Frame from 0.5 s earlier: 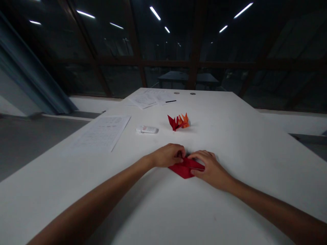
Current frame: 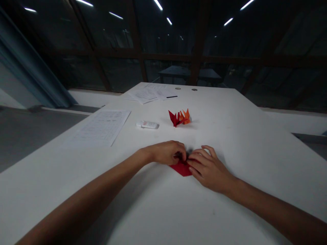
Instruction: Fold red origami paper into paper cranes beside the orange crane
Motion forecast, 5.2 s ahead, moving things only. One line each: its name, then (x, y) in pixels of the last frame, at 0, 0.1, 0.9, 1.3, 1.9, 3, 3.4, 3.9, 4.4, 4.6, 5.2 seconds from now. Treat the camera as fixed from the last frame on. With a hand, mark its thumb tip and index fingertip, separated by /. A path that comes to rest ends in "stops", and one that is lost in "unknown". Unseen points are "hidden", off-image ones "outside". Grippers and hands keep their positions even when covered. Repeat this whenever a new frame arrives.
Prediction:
left hand: (177, 161)/(186, 163) (177, 163)/(186, 165) (182, 170)/(181, 167) (183, 166)/(183, 163) (183, 170)/(184, 162) (181, 163)/(180, 163) (182, 164)/(181, 162) (182, 166)/(186, 162) (185, 166)/(183, 165) (182, 167)/(182, 165) (181, 168)/(186, 161)
right hand: (191, 169)/(186, 166) (189, 173)/(186, 166) (189, 175)/(184, 171) (190, 168)/(187, 170) (190, 169)/(186, 168) (191, 164)/(186, 161) (190, 164)/(187, 165) (190, 164)/(187, 165) (193, 162)/(190, 162) (192, 164)/(191, 165) (193, 166)/(191, 168)

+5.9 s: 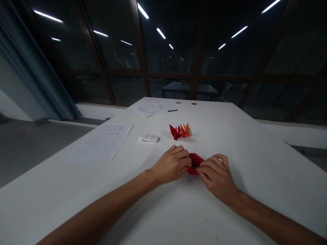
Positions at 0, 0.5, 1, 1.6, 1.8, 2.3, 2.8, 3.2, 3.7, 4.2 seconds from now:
red origami paper: (195, 164) (194, 161) (195, 167) (193, 168) (192, 163) (190, 162) (187, 175) (189, 177) (192, 185) (189, 187)
left hand: (191, 166)/(189, 167) (185, 165)/(184, 170) (186, 166)/(186, 169) (185, 167)/(183, 170) (186, 171)/(184, 169) (184, 148)/(185, 152) (185, 169)/(189, 166) (185, 170)/(189, 168) (187, 176)/(191, 174) (185, 180)/(190, 180)
right hand: (200, 170)/(197, 173) (200, 164)/(199, 159) (199, 166)/(197, 167) (196, 177)/(196, 170) (196, 174)/(196, 168) (199, 174)/(193, 169) (198, 182)/(189, 179) (195, 170)/(198, 172) (195, 179)/(191, 176) (197, 182)/(190, 183)

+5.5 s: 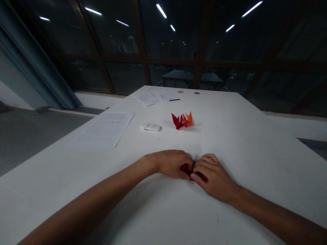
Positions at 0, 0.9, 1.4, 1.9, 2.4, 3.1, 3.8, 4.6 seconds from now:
red origami paper: (190, 171) (190, 175) (189, 175) (189, 171) (190, 170) (190, 169) (193, 162) (202, 153)
left hand: (188, 180)/(190, 175) (184, 175)/(190, 172) (185, 180)/(189, 174) (186, 175)/(187, 173) (187, 173)/(189, 170) (186, 172)/(190, 170) (191, 157)/(196, 142) (203, 155)/(193, 155)
right hand: (192, 175)/(196, 177) (195, 176)/(193, 176) (195, 175)/(192, 175) (194, 177)/(192, 176) (195, 172)/(193, 173) (195, 171)/(191, 171) (198, 163)/(198, 162) (203, 157)/(203, 151)

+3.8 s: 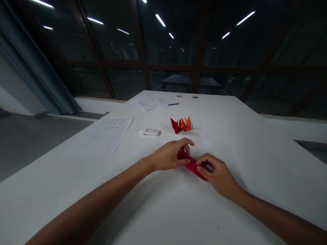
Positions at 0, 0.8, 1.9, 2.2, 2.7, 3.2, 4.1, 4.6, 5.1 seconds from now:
red origami paper: (192, 165) (201, 157) (197, 165) (195, 164) (197, 162) (194, 165) (200, 166) (199, 164) (198, 163)
left hand: (190, 161)/(194, 145) (201, 159)/(192, 159) (198, 158)/(194, 152) (195, 157)/(194, 146) (192, 156)/(197, 152) (200, 163)/(197, 157) (197, 165)/(198, 157) (198, 157)/(197, 157) (196, 154)/(194, 147)
right hand: (197, 167)/(197, 165) (201, 160)/(201, 154) (199, 159)/(198, 160) (201, 158)/(203, 147) (203, 161)/(203, 144) (200, 162)/(198, 155) (201, 163)/(200, 160) (202, 158)/(200, 158) (203, 159)/(201, 148)

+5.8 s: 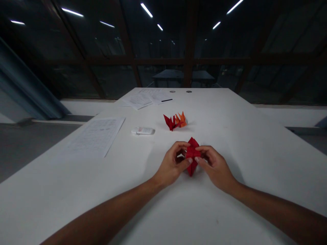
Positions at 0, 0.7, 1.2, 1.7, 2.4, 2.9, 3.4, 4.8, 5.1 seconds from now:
red origami paper: (192, 157) (195, 147) (193, 149) stops
left hand: (194, 159)/(190, 148) (192, 157)/(191, 149) (191, 155)/(189, 150) (193, 154)/(191, 155) (193, 153)/(189, 154) (192, 153)/(190, 153) (191, 153)/(190, 153) (194, 156)/(189, 157) (192, 155)/(190, 156)
right hand: (197, 158)/(195, 150) (199, 156)/(199, 154) (201, 153)/(198, 153) (203, 152)/(200, 151) (204, 148)/(203, 147) (204, 147)/(202, 146) (205, 149)/(204, 145) (205, 150)/(202, 148) (202, 150)/(202, 148)

